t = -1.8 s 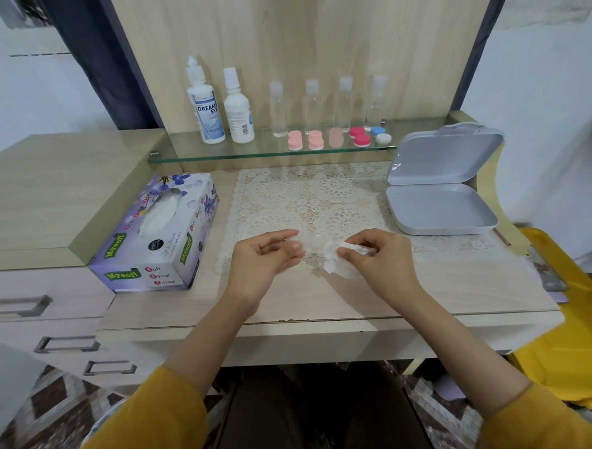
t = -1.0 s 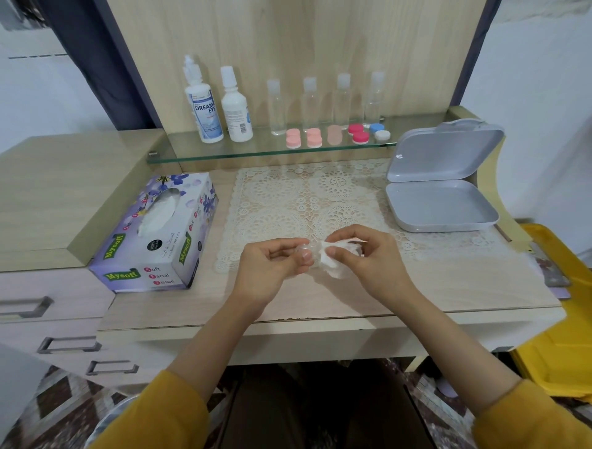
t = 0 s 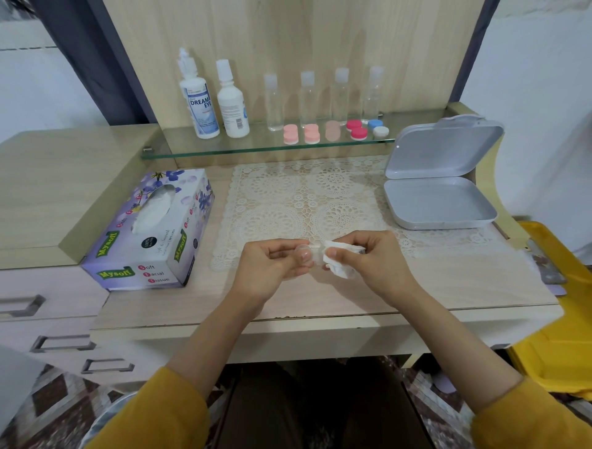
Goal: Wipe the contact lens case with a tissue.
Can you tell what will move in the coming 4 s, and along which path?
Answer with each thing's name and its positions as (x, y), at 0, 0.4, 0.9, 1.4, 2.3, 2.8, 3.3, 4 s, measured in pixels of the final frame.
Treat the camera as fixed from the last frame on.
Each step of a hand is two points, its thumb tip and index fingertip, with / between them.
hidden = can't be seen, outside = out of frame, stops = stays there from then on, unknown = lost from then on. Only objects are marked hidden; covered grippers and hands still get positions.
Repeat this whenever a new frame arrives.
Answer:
crumpled white tissue: (339, 257) (336, 257) (343, 255) (347, 249) (366, 244) (265, 297) (120, 441) (109, 440)
left hand: (311, 253)/(312, 244) (312, 255)/(313, 245) (307, 250)/(310, 242) (307, 249)/(309, 241) (310, 254)/(310, 235) (199, 303)/(203, 288) outside outside
right hand: (325, 251)/(328, 253) (318, 256)/(333, 257) (320, 258)/(327, 250) (325, 250)/(333, 253) (349, 242)/(347, 237) (245, 307)/(241, 303) (121, 431)/(105, 432) (100, 445)/(107, 419)

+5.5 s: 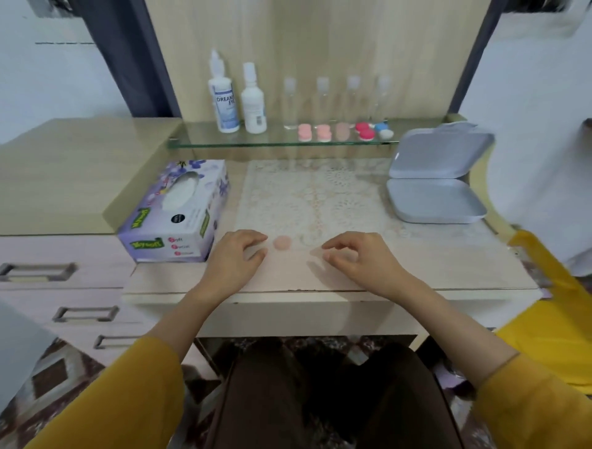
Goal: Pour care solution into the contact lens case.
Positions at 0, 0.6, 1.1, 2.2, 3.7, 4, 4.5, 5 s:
small white solution bottle: (253, 108) (253, 108) (253, 108) (257, 115) (266, 203) stops
white bottle cap: (249, 72) (249, 72) (249, 72) (252, 77) (263, 173) (261, 172) (261, 173) (256, 155)
left hand: (264, 248)/(265, 236) (267, 179)/(265, 165) (263, 123)/(244, 106) (270, 122)/(255, 112) (265, 167)/(276, 160) (264, 167)/(276, 153) (258, 172)/(275, 155) (264, 153)/(259, 148)
right hand: (324, 253)/(321, 248) (356, 222)/(348, 216) (359, 230)/(350, 222) (359, 231)/(349, 222) (261, 207)/(264, 183) (257, 207)/(262, 183) (257, 207)/(263, 182) (255, 211)/(265, 188)

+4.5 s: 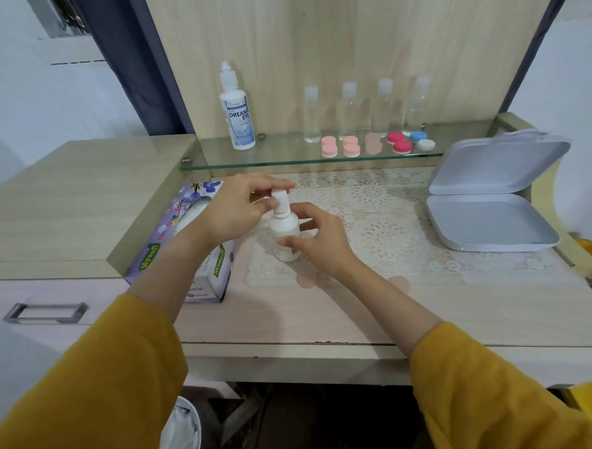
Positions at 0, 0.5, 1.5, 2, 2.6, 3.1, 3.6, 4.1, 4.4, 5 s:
small white solution bottle: (285, 236) (284, 236) (405, 220) (382, 244) (375, 245) (370, 242) (371, 242) (382, 242) (403, 243) (400, 242)
white bottle cap: (280, 202) (274, 183) (285, 250) stops
left hand: (277, 201)/(297, 180) (284, 180)/(278, 173) (312, 247)/(302, 229) (345, 278)/(337, 260) (345, 281)/(339, 264) stops
right hand: (277, 239)/(283, 209) (275, 243)/(285, 214) (390, 240)/(399, 209) (391, 255)/(374, 227) (392, 243)/(364, 223) (386, 240)/(356, 225) (387, 239)/(356, 223) (394, 246)/(369, 224) (415, 250)/(389, 227) (412, 246)/(385, 223)

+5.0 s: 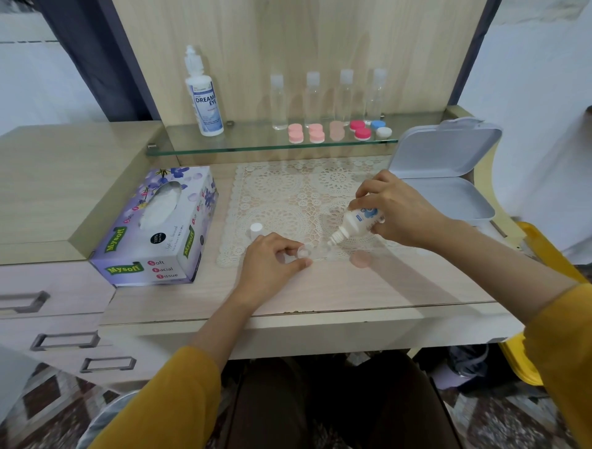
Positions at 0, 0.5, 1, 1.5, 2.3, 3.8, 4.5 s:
white bottle cap: (255, 231) (255, 231) (255, 231) (256, 229) (383, 176) (376, 184) (372, 185)
left hand: (311, 259)/(307, 246) (311, 258)/(307, 246) (308, 253)/(300, 234) (265, 229)/(265, 216) (386, 187)/(391, 164) (370, 188)/(381, 172) (308, 205)/(312, 195)
right hand: (371, 223)/(348, 203) (375, 224)/(351, 205) (362, 233)/(362, 201) (360, 233)/(378, 199) (361, 235)/(373, 198) (361, 234)/(378, 193) (355, 224)/(372, 197)

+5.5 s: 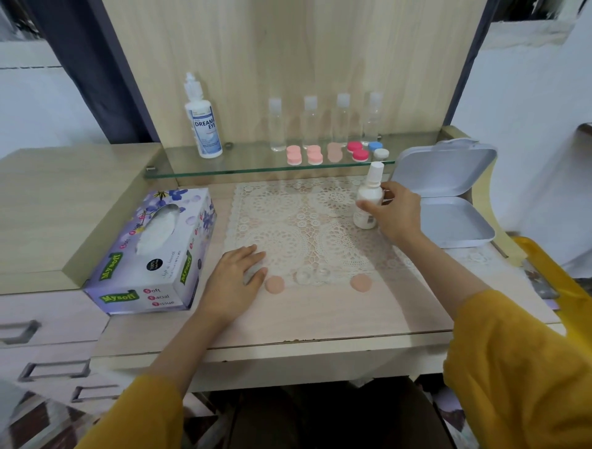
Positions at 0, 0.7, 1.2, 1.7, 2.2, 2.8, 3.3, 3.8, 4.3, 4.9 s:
pale pink lens case cap: (274, 284) (273, 282) (298, 272) (303, 275) stops
pale pink lens case cap: (361, 282) hidden hidden hidden hidden hidden hidden (357, 281) (341, 268) (322, 278)
left hand: (264, 265)/(263, 247) (276, 285)/(286, 264) (306, 276)/(305, 251) (318, 278)/(309, 262) (313, 286)/(306, 263) (317, 281)/(306, 269) (308, 279)/(315, 263) (310, 286)/(306, 258) (307, 283)/(307, 264) (307, 283)/(308, 265)
right hand: (358, 199)/(375, 187) (318, 281)/(322, 257) (315, 277)/(313, 259) (307, 280)/(312, 263) (314, 279)/(314, 263) (313, 279)/(314, 263) (315, 280)/(316, 261) (344, 293)/(344, 260) (341, 267)/(329, 253) (332, 271)/(330, 277)

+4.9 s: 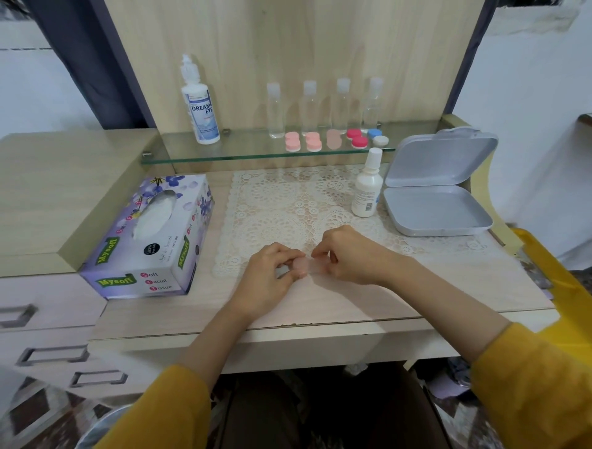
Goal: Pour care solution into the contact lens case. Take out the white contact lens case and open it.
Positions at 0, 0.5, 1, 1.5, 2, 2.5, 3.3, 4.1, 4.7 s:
clear contact lens case base: (309, 266) (308, 265) (309, 263) (309, 265) (309, 266) (304, 270) (266, 143) (274, 141) hidden
pale pink lens case cap: (300, 265) (299, 264) (299, 263) (299, 264) (299, 264) (294, 270) (264, 149) (273, 144) hidden
pale pink lens case cap: (320, 264) (318, 263) (318, 262) (318, 264) (318, 264) (314, 267) (269, 138) (275, 137) hidden
left hand: (305, 269)/(306, 252) (304, 267)/(304, 252) (302, 267)/(303, 251) (302, 268)/(304, 253) (304, 268)/(305, 253) (294, 271)/(302, 256) (269, 145)/(261, 156) (283, 137)/(268, 148) (302, 141)/(299, 130)
right hand: (330, 258)/(328, 263) (316, 259)/(312, 249) (324, 260)/(311, 248) (322, 262)/(333, 263) (316, 263)/(329, 266) (342, 254)/(341, 240) (342, 255)/(337, 232) (342, 257)/(337, 235) (341, 257)/(337, 237)

